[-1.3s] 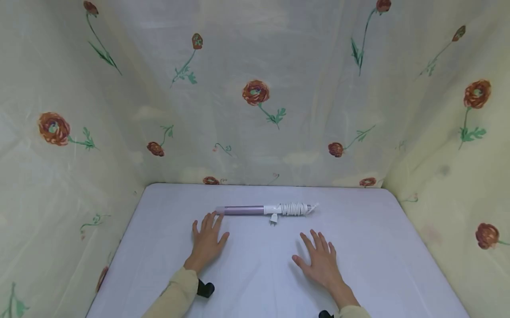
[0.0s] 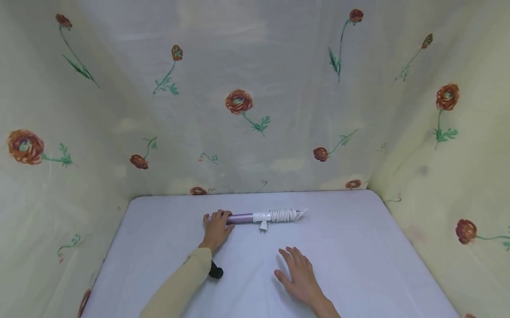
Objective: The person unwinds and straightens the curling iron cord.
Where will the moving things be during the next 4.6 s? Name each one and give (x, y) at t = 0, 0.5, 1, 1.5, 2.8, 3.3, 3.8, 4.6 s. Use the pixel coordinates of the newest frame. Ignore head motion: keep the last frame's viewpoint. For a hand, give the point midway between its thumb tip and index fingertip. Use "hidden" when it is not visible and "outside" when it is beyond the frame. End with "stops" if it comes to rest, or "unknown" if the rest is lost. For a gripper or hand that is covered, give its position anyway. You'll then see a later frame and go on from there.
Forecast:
purple and white curling iron with cord: (256, 217) (255, 218) (253, 229) (249, 223) (240, 226) (240, 225) (241, 222) (242, 218)
left hand: (244, 215) (244, 217) (241, 226) (237, 223) (227, 223) (229, 221) (228, 221) (229, 216)
right hand: (286, 253) (285, 250) (268, 231) (276, 220) (282, 205) (291, 210) (281, 228) (270, 237)

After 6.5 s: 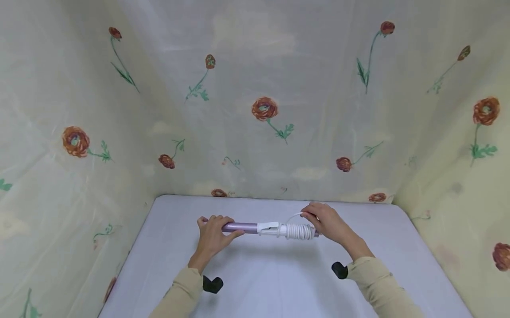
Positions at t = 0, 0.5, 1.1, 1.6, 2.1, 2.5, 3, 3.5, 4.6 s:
right hand: (307, 213) (311, 218) (316, 231) (302, 242) (290, 241) (291, 234) (301, 228) (302, 230) (307, 214)

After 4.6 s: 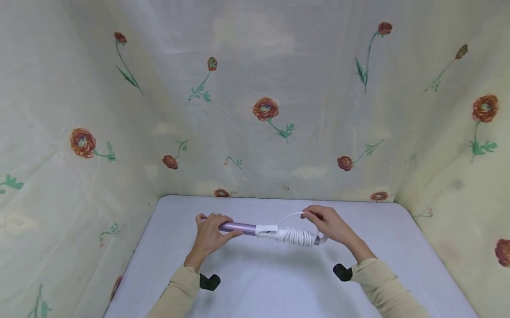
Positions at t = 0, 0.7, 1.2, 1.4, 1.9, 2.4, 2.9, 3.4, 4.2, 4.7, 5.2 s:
purple and white curling iron with cord: (261, 231) (260, 233) (260, 227) (260, 225) (262, 224) (265, 222) (263, 219) (264, 221) (260, 228) (260, 236) (261, 224)
right hand: (309, 212) (309, 222) (308, 234) (304, 237) (298, 246) (281, 235) (280, 235) (293, 235) (312, 211) (313, 217) unknown

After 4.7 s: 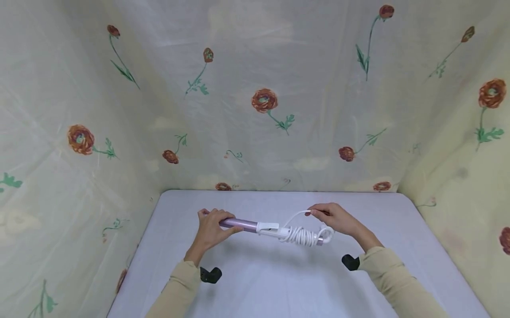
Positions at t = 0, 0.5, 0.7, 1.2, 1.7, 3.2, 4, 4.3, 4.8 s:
purple and white curling iron with cord: (261, 229) (262, 218) (262, 214) (264, 217) (263, 216) (261, 226) (263, 221) stops

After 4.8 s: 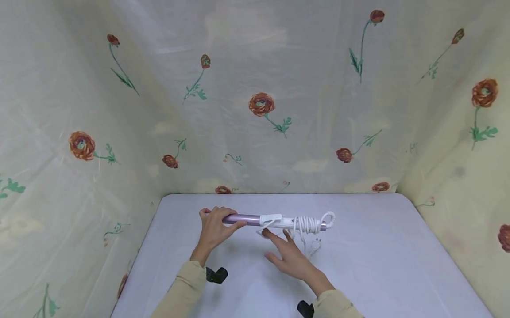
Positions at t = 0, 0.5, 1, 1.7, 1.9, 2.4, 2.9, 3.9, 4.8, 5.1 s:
purple and white curling iron with cord: (265, 221) (260, 218) (260, 216) (258, 226) (258, 229) (257, 232) (257, 221) (260, 216) stops
left hand: (253, 215) (249, 213) (249, 213) (246, 218) (247, 220) (245, 222) (246, 215) stops
right hand: (274, 236) (273, 235) (295, 235) (307, 222) (310, 215) (311, 213) (306, 224) (288, 246) (299, 232) (305, 227)

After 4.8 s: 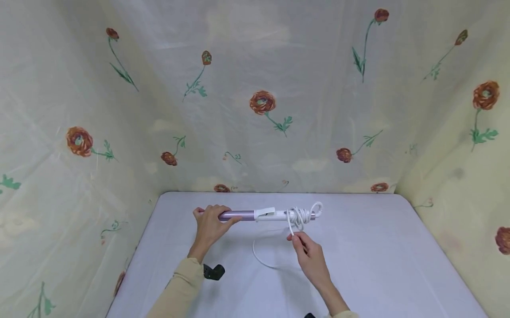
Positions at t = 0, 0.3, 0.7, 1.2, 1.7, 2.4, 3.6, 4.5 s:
purple and white curling iron with cord: (259, 215) (256, 215) (254, 218) (258, 224) (257, 226) (255, 217) (256, 214) (252, 224)
right hand: (298, 231) (304, 227) (306, 221) (314, 206) (315, 209) (303, 235) (308, 226) (326, 208)

